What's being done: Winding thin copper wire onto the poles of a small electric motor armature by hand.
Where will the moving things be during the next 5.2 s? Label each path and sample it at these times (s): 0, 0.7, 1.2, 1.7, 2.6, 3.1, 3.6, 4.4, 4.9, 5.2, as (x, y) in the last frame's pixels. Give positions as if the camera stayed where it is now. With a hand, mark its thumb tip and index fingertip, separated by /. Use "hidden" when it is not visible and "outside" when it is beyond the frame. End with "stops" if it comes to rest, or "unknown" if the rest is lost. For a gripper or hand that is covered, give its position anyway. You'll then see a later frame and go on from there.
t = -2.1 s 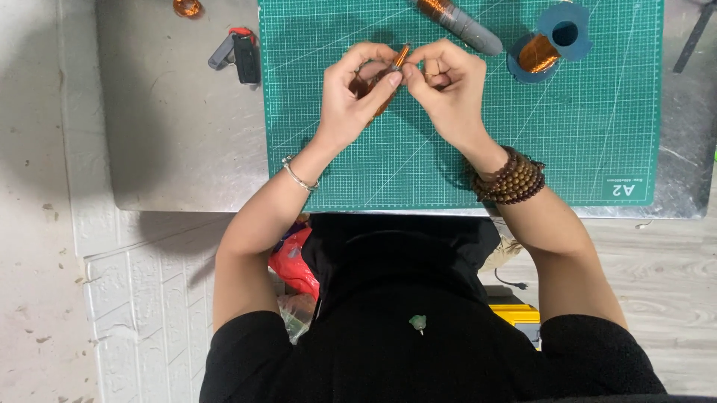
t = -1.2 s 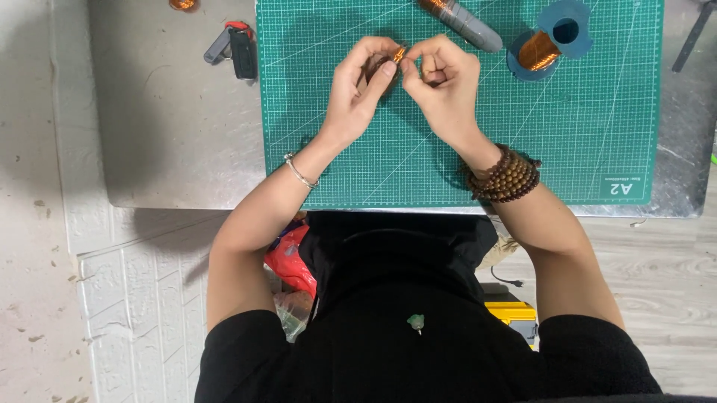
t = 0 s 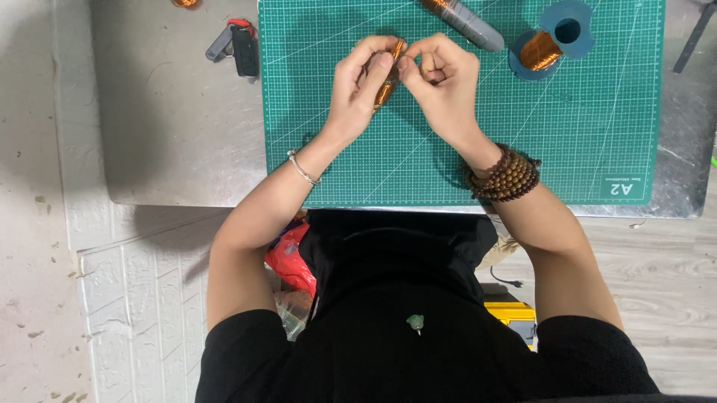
left hand: (389, 57)/(401, 47) (397, 65)/(405, 48) (385, 66)/(393, 59) (382, 69)/(392, 69) (385, 70)/(403, 61) (399, 61)/(410, 60) (397, 60)/(407, 34) (388, 60)/(405, 46) stops

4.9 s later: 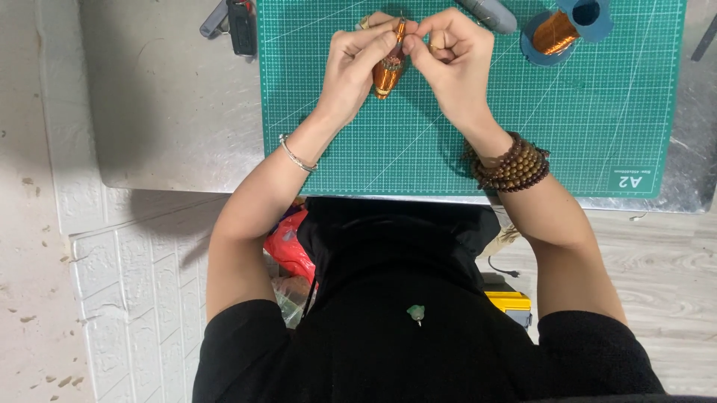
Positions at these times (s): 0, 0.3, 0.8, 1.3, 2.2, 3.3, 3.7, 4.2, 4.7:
small copper-wound armature: (392, 60) (391, 60) (392, 60) (395, 56) (398, 55) (397, 57) (398, 56) (397, 58) (398, 43)
left hand: (394, 36)/(416, 28) (394, 41)/(415, 26) (394, 40)/(415, 28) (407, 45)/(418, 14) (404, 41)/(416, 9) (405, 44)/(413, 18) (401, 42)/(412, 14) (399, 37)/(418, 12) (415, 52)/(419, 15)

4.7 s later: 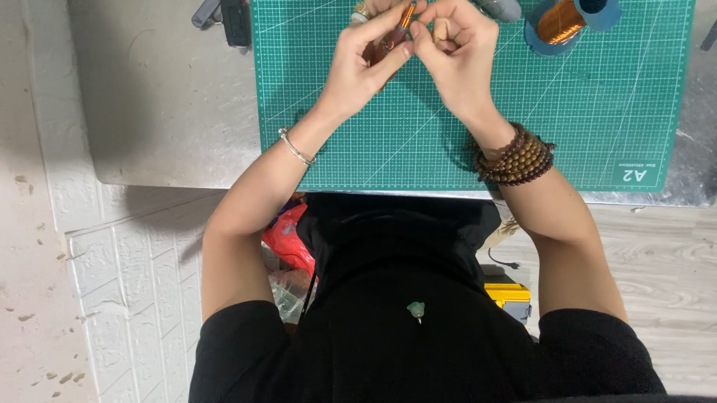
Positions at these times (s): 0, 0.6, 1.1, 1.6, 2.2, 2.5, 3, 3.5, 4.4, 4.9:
small copper-wound armature: (397, 34) (397, 47) (399, 47) (397, 47) (396, 50) stops
left hand: (415, 43)/(419, 3) (405, 34)/(410, 6) (397, 28)/outside (409, 36)/(414, 7) (404, 32)/(409, 12) (395, 40)/(407, 21) (395, 42)/(403, 32) (401, 33)/(408, 28) (393, 43)/(403, 35) (401, 35)/(406, 30)
right hand: (413, 21)/(418, 29) (413, 19)/(420, 30) (411, 20)/(417, 36) (413, 17)/(420, 36) (413, 18)/(422, 36) (407, 31)/(414, 44) stops

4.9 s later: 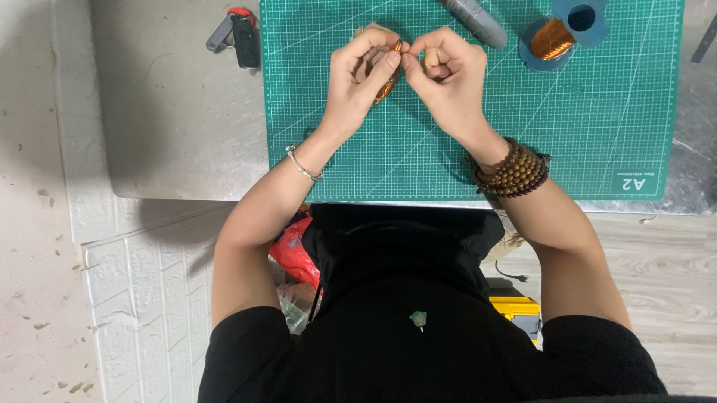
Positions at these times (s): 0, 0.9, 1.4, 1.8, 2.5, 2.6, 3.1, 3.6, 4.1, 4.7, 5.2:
left hand: (399, 54)/(404, 50) (393, 47)/(404, 37) (400, 52)/(402, 47) (400, 48)/(403, 39) (400, 56)/(407, 47) (399, 56)/(404, 44) (398, 46)/(382, 44) (401, 53)/(408, 44) (402, 53)/(409, 42) (403, 57)/(404, 42) (399, 51)/(407, 33)
right hand: (404, 52)/(411, 62) (404, 50)/(411, 59) (404, 48)/(411, 58) (407, 45)/(414, 57) (420, 35)/(427, 46) (421, 35)/(428, 46) (426, 30)/(433, 41) (438, 19)/(446, 30) (445, 13)/(451, 22) outside/(458, 14) outside/(455, 15)

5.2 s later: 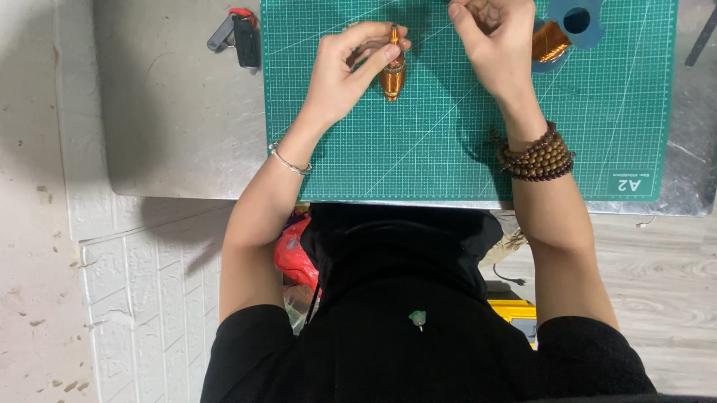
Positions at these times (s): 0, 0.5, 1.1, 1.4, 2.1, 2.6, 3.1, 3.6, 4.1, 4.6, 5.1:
left hand: (398, 49)/(406, 31) (395, 45)/(398, 33) (398, 48)/(401, 41) (402, 47)/(401, 36) (402, 49)/(396, 21) (404, 54)/(397, 38) (403, 57)/(395, 49) (403, 58)/(397, 50) (405, 58)/(399, 51) (406, 62)/(392, 41) (405, 57)/(398, 49)
right hand: outside/(454, 15) (434, 13)/outside (415, 45)/(407, 33) (409, 47)/(402, 37) (410, 49)/(401, 44) (411, 49)/(402, 49) (412, 53)/(401, 53) (411, 54)/(401, 53) (412, 54)/(401, 55) (410, 53)/(402, 56) (405, 48)/(402, 32)

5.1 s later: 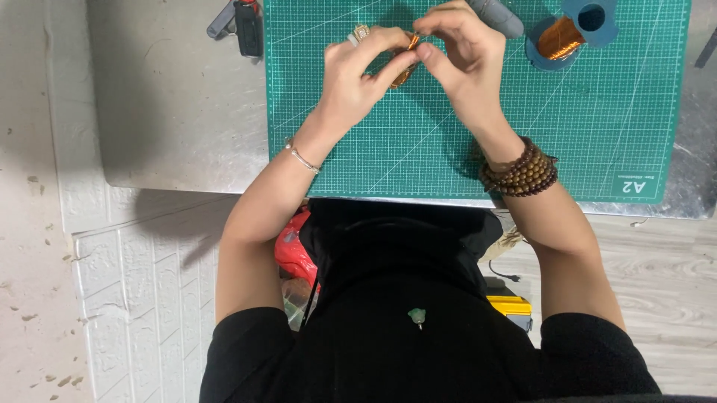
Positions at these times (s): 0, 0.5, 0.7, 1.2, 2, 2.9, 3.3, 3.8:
right hand: (419, 42)/(416, 25) (418, 45)/(415, 40) (418, 44)/(417, 41) (420, 43)/(423, 43) (425, 40)/(426, 48) (423, 41)/(424, 41) (424, 40)/(426, 46) (424, 41)/(426, 47)

